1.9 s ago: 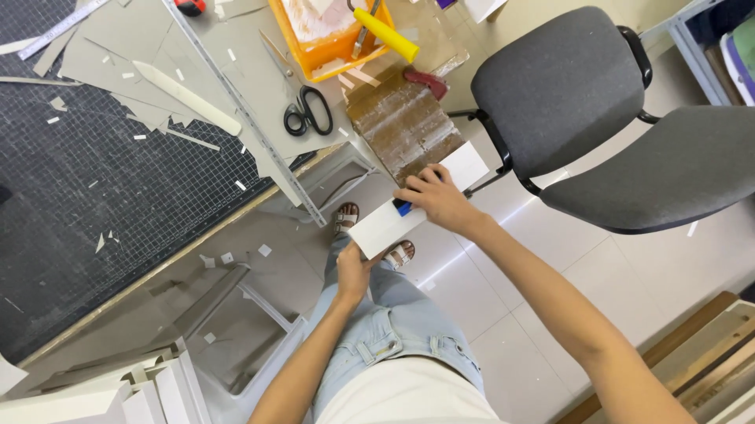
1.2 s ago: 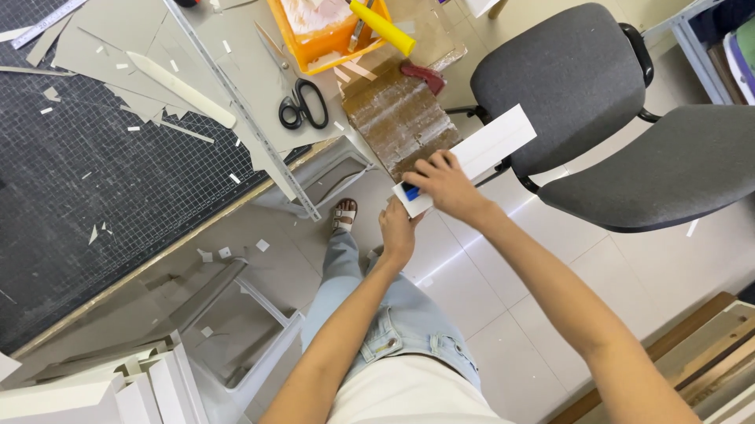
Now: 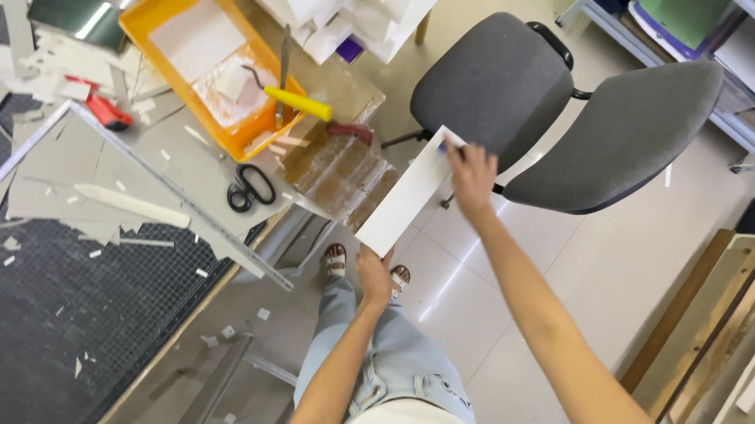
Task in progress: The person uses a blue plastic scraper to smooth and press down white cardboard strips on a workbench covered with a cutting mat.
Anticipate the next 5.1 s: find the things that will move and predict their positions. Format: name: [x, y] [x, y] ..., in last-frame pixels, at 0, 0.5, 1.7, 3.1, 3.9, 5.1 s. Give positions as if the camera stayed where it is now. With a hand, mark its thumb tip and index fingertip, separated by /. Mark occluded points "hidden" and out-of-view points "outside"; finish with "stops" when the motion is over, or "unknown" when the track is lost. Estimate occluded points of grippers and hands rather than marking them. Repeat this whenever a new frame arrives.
blue plastic scraper with black edge: [448, 147] [462, 139] [416, 251] [420, 242] stops
left hand: [390, 245]/[374, 234] [388, 243]/[374, 235] [422, 211]/[439, 185] stops
right hand: [454, 157]/[445, 141] [469, 155]/[464, 139] [408, 251]/[419, 246] [412, 241]/[430, 233] stops

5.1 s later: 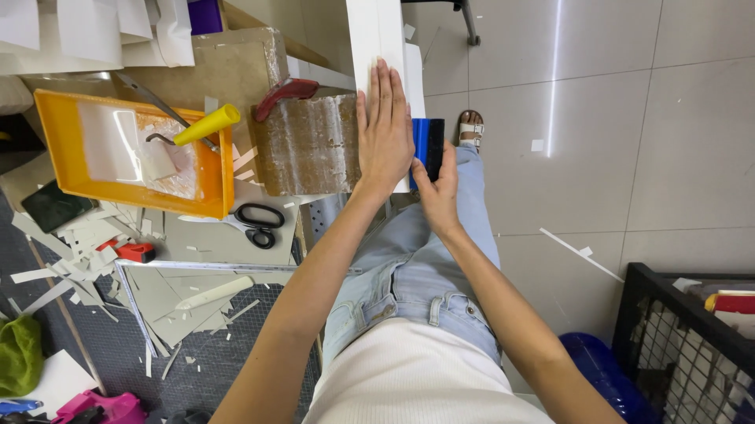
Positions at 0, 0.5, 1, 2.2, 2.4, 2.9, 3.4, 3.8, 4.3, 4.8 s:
blue plastic scraper with black edge: [427, 150] [427, 143] [426, 132] [421, 26] outside outside outside outside outside [390, 91]
white cardboard box tray: [380, 88] [380, 86] [386, 88] [372, 29] [361, 17] outside [351, 5] [357, 15] [343, 68] [343, 120]
left hand: [407, 107]/[394, 70] [405, 108]/[393, 70] [405, 107]/[392, 69] [409, 134]/[393, 99] [406, 134]/[392, 99] [403, 130]/[389, 97] [402, 131]/[387, 97] [405, 134]/[390, 99] [418, 157]/[394, 134] [419, 190]/[368, 157]
right hand: [416, 159]/[432, 135] [416, 153]/[432, 127] [416, 143]/[431, 118] [407, 36]/[421, 14] outside outside outside outside outside [414, 102]/[399, 98]

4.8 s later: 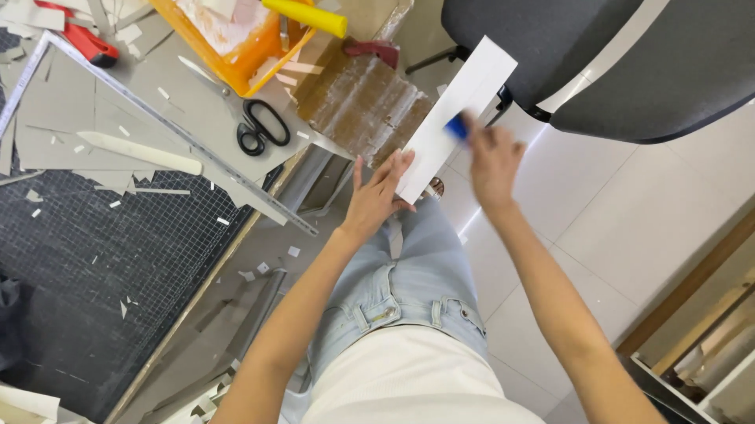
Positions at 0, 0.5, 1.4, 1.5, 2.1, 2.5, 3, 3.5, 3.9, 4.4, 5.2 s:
blue plastic scraper with black edge: [459, 126] [418, 188] [439, 156] [436, 157] [549, 104] [518, 187] [466, 151] [490, 152] [239, 240] [205, 286] [85, 337]
white cardboard box tray: [454, 120] [454, 123] [451, 125] [453, 122] [448, 126] [445, 130] [416, 176] [413, 178] stops
dark gray cloth: [9, 320] [9, 320] [9, 320] [9, 320] [9, 320] [9, 320] [9, 320] [9, 320] [9, 320] [39, 299] [148, 306]
left hand: [418, 210]/[408, 157] [420, 206]/[405, 151] [419, 207]/[406, 150] [417, 205]/[407, 152] [417, 206]/[382, 161] [414, 198]/[398, 182] [392, 236]/[383, 227] [395, 238]/[378, 214] [210, 295]/[205, 286] [35, 310]/[40, 313] [118, 323]/[129, 302]
right hand: [467, 148]/[461, 136] [437, 186]/[427, 170] [445, 173]/[436, 154] [450, 174]/[441, 154] [551, 104]/[570, 89] [523, 166]/[502, 171] [467, 124]/[468, 105] [443, 131]/[415, 102] [195, 240]/[163, 236] [184, 280]/[192, 276] [74, 359]/[85, 339]

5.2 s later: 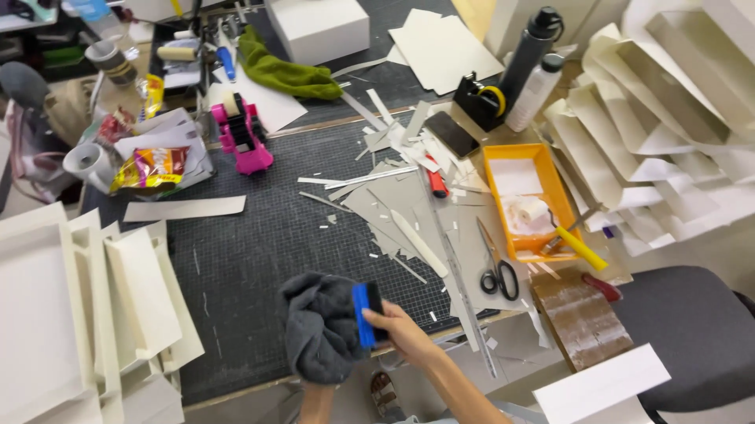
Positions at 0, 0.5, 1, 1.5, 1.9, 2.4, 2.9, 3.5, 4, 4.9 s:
blue plastic scraper with black edge: [368, 313] [360, 359] outside outside [653, 423] [660, 408] [644, 403] [635, 398] outside [645, 398]
white cardboard box tray: [602, 384] [602, 384] [602, 384] [631, 383] [617, 401] [654, 397] [634, 383] [633, 382] [616, 383] [631, 385]
dark gray cloth: [321, 326] [295, 316] [323, 267] stops
left hand: [334, 321]/[337, 313] [266, 317]/[254, 309] [472, 403]/[477, 396] [551, 419]/[557, 414] [668, 355]/[654, 335] [694, 375]/[657, 351] [629, 382]/[615, 372] [650, 379]/[662, 355] outside/[654, 411] [617, 381]/[642, 375]
right hand: [359, 321]/[354, 314] [365, 354]/[353, 321] [619, 412]/outside outside outside/[623, 412] [656, 384]/[639, 384] [630, 380]/[629, 388] [621, 375]/[622, 385] [599, 408]/[600, 413] [633, 397]/[653, 394]

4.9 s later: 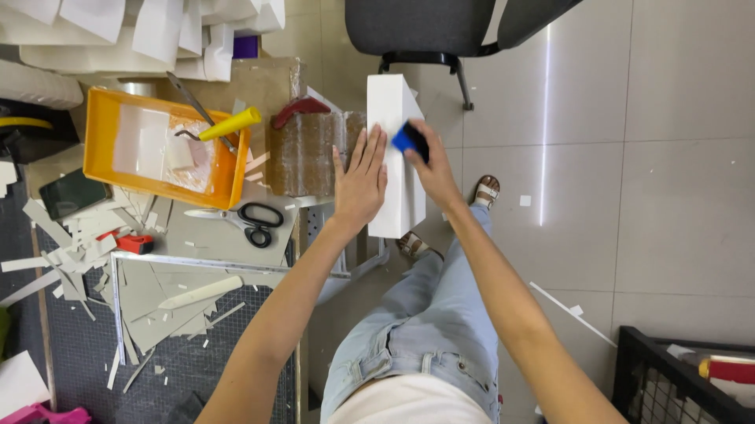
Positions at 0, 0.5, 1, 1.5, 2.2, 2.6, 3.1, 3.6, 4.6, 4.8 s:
blue plastic scraper with black edge: [410, 143] [399, 129] [405, 77] [413, 75] [395, 166] [397, 128] [392, 178] [392, 132] [376, 199] [378, 204]
white cardboard box tray: [390, 155] [382, 147] [377, 133] [372, 143] [365, 172] [350, 175] [341, 132] [347, 150] [352, 153] [341, 173]
left hand: [384, 168]/[386, 135] [383, 170]/[384, 137] [383, 168]/[385, 134] [383, 168]/[383, 134] [379, 168]/[371, 138] [403, 237]/[386, 203] [407, 194]/[370, 167] [406, 192]/[365, 173] [410, 191]/[354, 182] [404, 192]/[346, 206]
right hand: [405, 156]/[410, 130] [401, 140]/[401, 117] [403, 62]/[396, 57] [413, 68]/[410, 62] [407, 155]/[390, 140] [401, 134]/[389, 109] [405, 168]/[385, 159] [402, 152]/[383, 137] [381, 191]/[366, 199] [381, 192]/[368, 202]

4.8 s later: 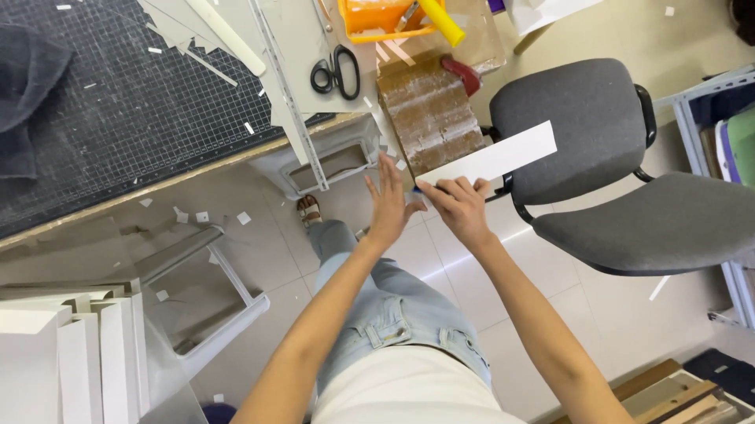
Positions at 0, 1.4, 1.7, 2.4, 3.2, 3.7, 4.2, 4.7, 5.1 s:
blue plastic scraper with black edge: [421, 190] [480, 145] [436, 178] [427, 187] [427, 186] [469, 161] [509, 153] [520, 173] [483, 181]
white cardboard box tray: [486, 163] [485, 160] [483, 159] [484, 158] [478, 162] [419, 190] [417, 190] [413, 194] [423, 184]
left hand: [428, 204]/[396, 157] [452, 195]/[408, 168] [444, 199]/[408, 162] [443, 197]/[414, 165] [434, 200]/[414, 180] [377, 227]/[361, 215] [373, 228]/[359, 211] [373, 228]/[355, 206] [381, 229]/[353, 194]
right hand: [432, 188]/[421, 181] [475, 163]/[476, 144] [448, 185]/[450, 163] [437, 192]/[439, 170] [448, 193]/[445, 174] [474, 177]/[469, 160] [508, 165]/[506, 145] [521, 170]/[544, 155] [499, 174]/[492, 166]

